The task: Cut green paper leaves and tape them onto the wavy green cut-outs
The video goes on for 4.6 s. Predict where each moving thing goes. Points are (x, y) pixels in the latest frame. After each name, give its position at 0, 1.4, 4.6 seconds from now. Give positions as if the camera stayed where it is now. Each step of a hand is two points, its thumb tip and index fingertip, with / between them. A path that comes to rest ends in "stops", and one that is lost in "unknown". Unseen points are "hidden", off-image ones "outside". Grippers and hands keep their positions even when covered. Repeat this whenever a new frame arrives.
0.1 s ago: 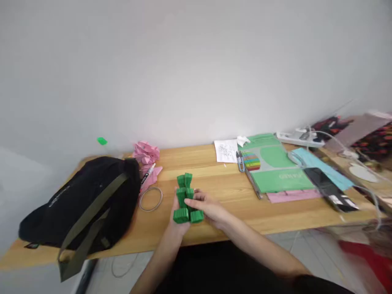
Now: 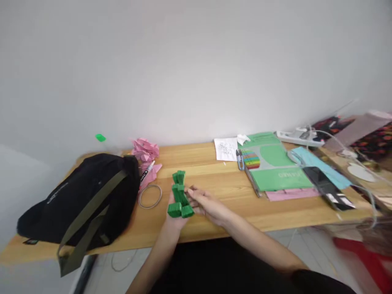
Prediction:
stack of wavy green paper cut-outs: (179, 197) (171, 172) (169, 171)
left hand: (180, 181)/(185, 190) (177, 159)/(173, 167) unknown
right hand: (189, 188)/(186, 203) (224, 172)/(224, 174) unknown

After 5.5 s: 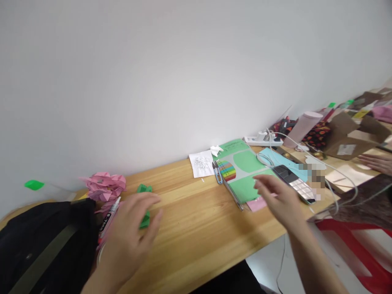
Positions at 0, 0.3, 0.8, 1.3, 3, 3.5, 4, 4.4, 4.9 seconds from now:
left hand: (155, 220)/(158, 207) (188, 214)/(189, 205) (203, 186)/(203, 179) (204, 185)/(205, 179) (261, 149)/(255, 146) (251, 147)/(249, 142) (242, 151)/(242, 149) (212, 202)/(215, 201) (194, 215)/(197, 207)
right hand: (258, 186)/(255, 182) (223, 192)/(219, 190) (213, 181)/(212, 174) (213, 181)/(211, 172) (281, 135)/(284, 131) (278, 131)/(281, 136) unknown

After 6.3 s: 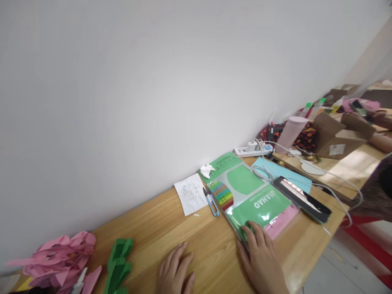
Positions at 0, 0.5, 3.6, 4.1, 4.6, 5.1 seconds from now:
left hand: (187, 273)/(191, 256) (192, 259)/(197, 249) (244, 229)/(257, 225) (253, 237)/(254, 234) (246, 243)/(255, 237) (239, 237)/(254, 227)
right hand: (240, 241)/(241, 230) (199, 282)/(197, 278) unknown

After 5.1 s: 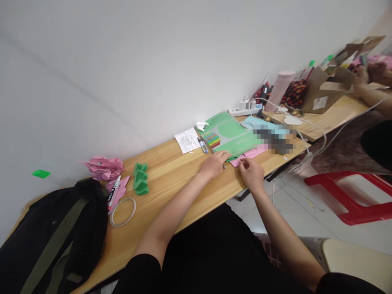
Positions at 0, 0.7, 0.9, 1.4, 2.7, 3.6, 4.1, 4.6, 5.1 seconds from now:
green JIAHAO paper pack: (228, 136) (227, 131) (225, 125) (225, 119) (230, 134) (228, 131) stops
left hand: (220, 161)/(232, 156) (219, 150)/(228, 141) (215, 141)/(222, 131) (208, 132)/(212, 121) (234, 160)/(233, 153) (234, 160)/(234, 154) (234, 158)/(234, 158) (233, 160)/(234, 153) (233, 151)/(230, 159)
right hand: (240, 162)/(239, 162) (240, 162)/(238, 163) (240, 163)/(238, 163) (240, 163)/(238, 164) (250, 151)/(251, 151) (243, 154)/(244, 151) stops

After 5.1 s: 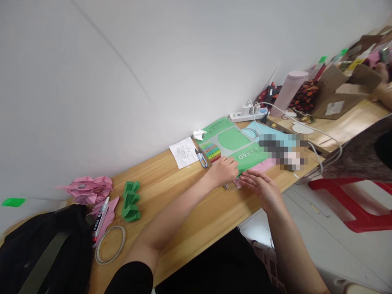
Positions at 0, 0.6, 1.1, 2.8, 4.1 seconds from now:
large green paper sheet: hidden (249, 165) (243, 169) (230, 199) (199, 224)
left hand: (235, 169)/(232, 177) (232, 168)/(232, 171) (234, 170)/(234, 171) (196, 215)/(203, 207) (164, 276)/(182, 248)
right hand: (248, 174)/(247, 172) (242, 170)/(240, 170) (234, 168)/(241, 176) (222, 210)/(220, 196) unknown

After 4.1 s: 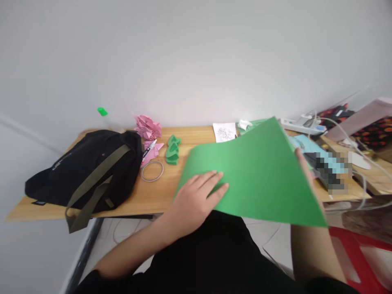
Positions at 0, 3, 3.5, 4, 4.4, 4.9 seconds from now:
stack of wavy green paper cut-outs: (173, 150) (175, 152) (155, 151) (187, 189) (190, 207) (198, 189)
large green paper sheet: (252, 176) hidden (205, 178) (201, 185) stops
left hand: (210, 197)/(227, 188) (176, 156)/(178, 147) (159, 150)/(159, 150) (199, 191)/(200, 180) (201, 204)/(210, 191) (190, 170)/(198, 182)

